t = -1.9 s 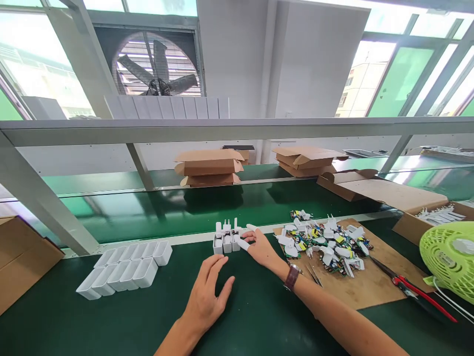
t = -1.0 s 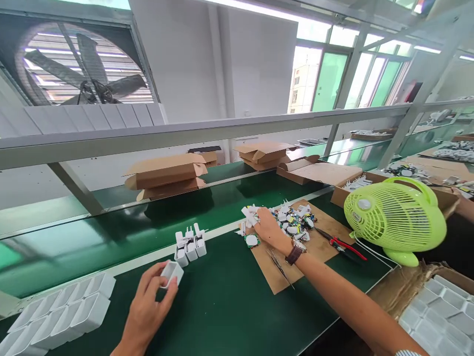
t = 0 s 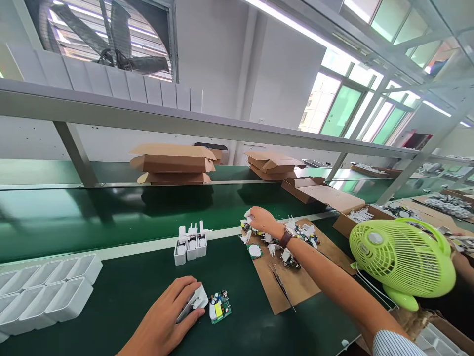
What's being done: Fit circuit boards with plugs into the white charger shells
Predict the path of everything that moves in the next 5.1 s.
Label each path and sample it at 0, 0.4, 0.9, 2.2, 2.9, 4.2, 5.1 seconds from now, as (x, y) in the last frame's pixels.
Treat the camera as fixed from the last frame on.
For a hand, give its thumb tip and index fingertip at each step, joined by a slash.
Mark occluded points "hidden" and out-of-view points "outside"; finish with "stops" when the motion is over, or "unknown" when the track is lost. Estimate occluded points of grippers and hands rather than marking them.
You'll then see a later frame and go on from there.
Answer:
white charger shell: (193, 302) (194, 302) (197, 292) (190, 283) (193, 287) (195, 291) (190, 307)
circuit board with plug: (219, 307) (219, 307) (222, 302) (212, 267) (208, 279) (208, 280) (203, 305)
left hand: (164, 302)/(168, 280) (166, 299)/(168, 280) (164, 295)/(163, 270) (159, 297)/(158, 265) (159, 296)/(166, 268) (161, 296)/(169, 267) (161, 298)/(171, 272)
right hand: (214, 217)/(214, 214) (225, 245)/(215, 240) (191, 317)/(180, 287) (196, 281)/(191, 259) (195, 294)/(179, 280) (193, 296)/(177, 283) (174, 308)/(172, 298)

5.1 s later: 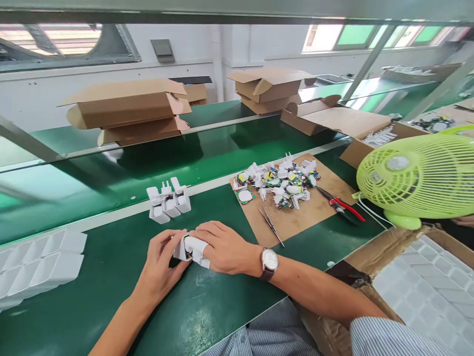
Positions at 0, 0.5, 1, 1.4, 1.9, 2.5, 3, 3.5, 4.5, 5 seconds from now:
white charger shell: (181, 248) (186, 252) (182, 235) (186, 229) (181, 234) (181, 238) (185, 238) (181, 237) (146, 213) (146, 213)
circuit board with plug: (190, 249) (189, 249) (186, 232) (188, 225) (184, 230) (185, 235) hidden hidden hidden hidden
left hand: (153, 245)/(154, 227) (153, 246)/(153, 227) (153, 242)/(147, 217) (163, 254)/(136, 221) (153, 248)/(145, 228) (156, 250)/(143, 250) (158, 250)/(141, 230) (158, 249)/(144, 228) unknown
right hand: (166, 251)/(165, 244) (155, 263)/(158, 238) (165, 249)/(155, 241) (178, 241)/(168, 246) (171, 243)/(158, 241) (168, 243)/(158, 241) (160, 238)/(157, 237) (161, 238)/(156, 235) (181, 214)/(175, 205) (200, 199)/(204, 194)

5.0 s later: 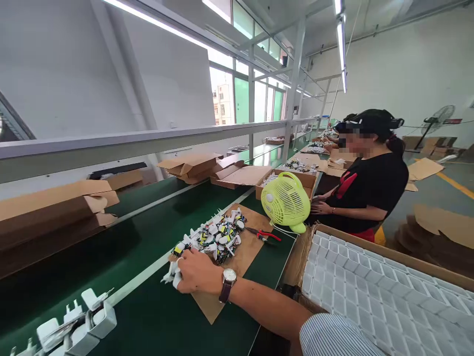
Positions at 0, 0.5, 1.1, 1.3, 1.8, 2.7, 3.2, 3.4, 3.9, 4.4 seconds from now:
white charger shell: hidden hidden (140, 329) (141, 330) (131, 325) (130, 326) (132, 326) (130, 325) (131, 328) (130, 331)
circuit board with plug: (174, 275) (166, 324) (168, 295) (167, 296) (127, 315) (128, 320) stops
right hand: (147, 278)/(151, 270) (110, 345)/(111, 316) (149, 322)/(141, 321) (150, 322)/(141, 324) (118, 345)/(78, 350) (121, 348)/outside (121, 349)/(77, 354) (119, 348)/(77, 354) (121, 348)/(81, 351) (119, 349)/(78, 348)

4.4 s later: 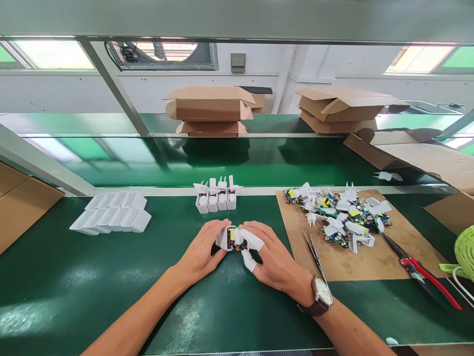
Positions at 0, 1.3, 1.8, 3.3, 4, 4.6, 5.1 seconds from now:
white charger shell: (202, 205) (202, 205) (202, 205) (202, 205) (202, 205) (195, 201) (203, 169)
white charger shell: (224, 238) (217, 238) (228, 239) (226, 254) (200, 252) (225, 202) (232, 166)
circuit board with plug: (234, 237) (230, 237) (235, 233) (234, 225) (242, 212) hidden hidden
row of white chargers with plugs: (221, 199) (221, 199) (221, 199) (221, 199) (221, 199) (214, 196) (219, 165)
left hand: (190, 240)/(196, 217) (189, 235)/(194, 213) (197, 254)/(196, 220) (202, 251)/(196, 223) (190, 235)/(183, 213) (165, 205)/(160, 193) (176, 177)/(169, 164)
right hand: (217, 244)/(206, 225) (213, 244)/(200, 236) (212, 245)/(203, 243) (207, 240)/(198, 231) (214, 229)/(204, 220) (204, 204)/(202, 195) (203, 177)/(201, 166)

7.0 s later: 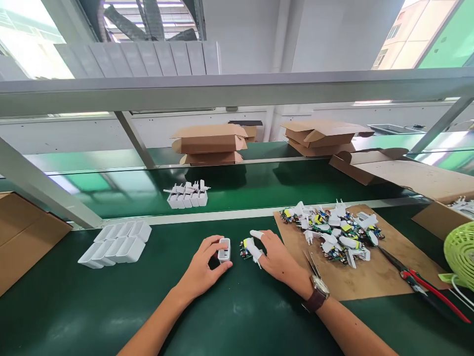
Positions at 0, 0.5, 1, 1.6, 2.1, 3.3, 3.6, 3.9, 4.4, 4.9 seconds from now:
white charger shell: (224, 249) (222, 248) (225, 249) (219, 242) (227, 253) (228, 256) (229, 256) (237, 256) stops
circuit board with plug: (248, 249) (245, 242) (248, 246) (242, 246) (236, 250) (237, 249) (239, 249) (238, 261) (224, 254) (230, 244)
left hand: (192, 255)/(194, 244) (195, 261)/(194, 238) (197, 262)/(191, 234) (184, 251)/(187, 246) (195, 260)/(195, 234) (195, 264)/(198, 239) (196, 265)/(198, 237) (200, 271)/(201, 238) (207, 274)/(192, 232) (205, 271)/(191, 233)
right hand: (220, 244)/(214, 234) (235, 256)/(221, 238) (236, 259)/(221, 241) (229, 251)/(218, 238) (223, 263)/(212, 249) (223, 264)/(211, 245) (222, 265)/(209, 246) (217, 267)/(208, 248) (219, 262)/(207, 255) (218, 266)/(205, 258)

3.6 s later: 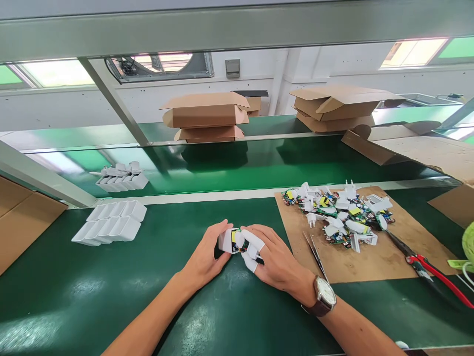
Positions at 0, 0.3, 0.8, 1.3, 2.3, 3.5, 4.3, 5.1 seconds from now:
white charger shell: (226, 240) (235, 241) (235, 237) (235, 239) (241, 239) (238, 248) (245, 217) (259, 209)
circuit board with plug: (237, 239) (236, 252) (225, 243) (230, 230) (251, 219) (236, 225) (239, 204) (257, 197)
left hand: (194, 244)/(195, 219) (197, 250)/(198, 219) (203, 253)/(189, 214) (202, 250)/(187, 215) (205, 252)/(189, 217) (199, 253)/(197, 225) (205, 212)/(201, 197) (94, 222)/(93, 224)
right hand: (219, 246)/(205, 229) (214, 248)/(204, 230) (216, 243)/(203, 237) (215, 246)/(202, 239) (211, 234)/(205, 225) (208, 239)/(199, 234) (211, 246)/(198, 238) (225, 227)/(214, 217)

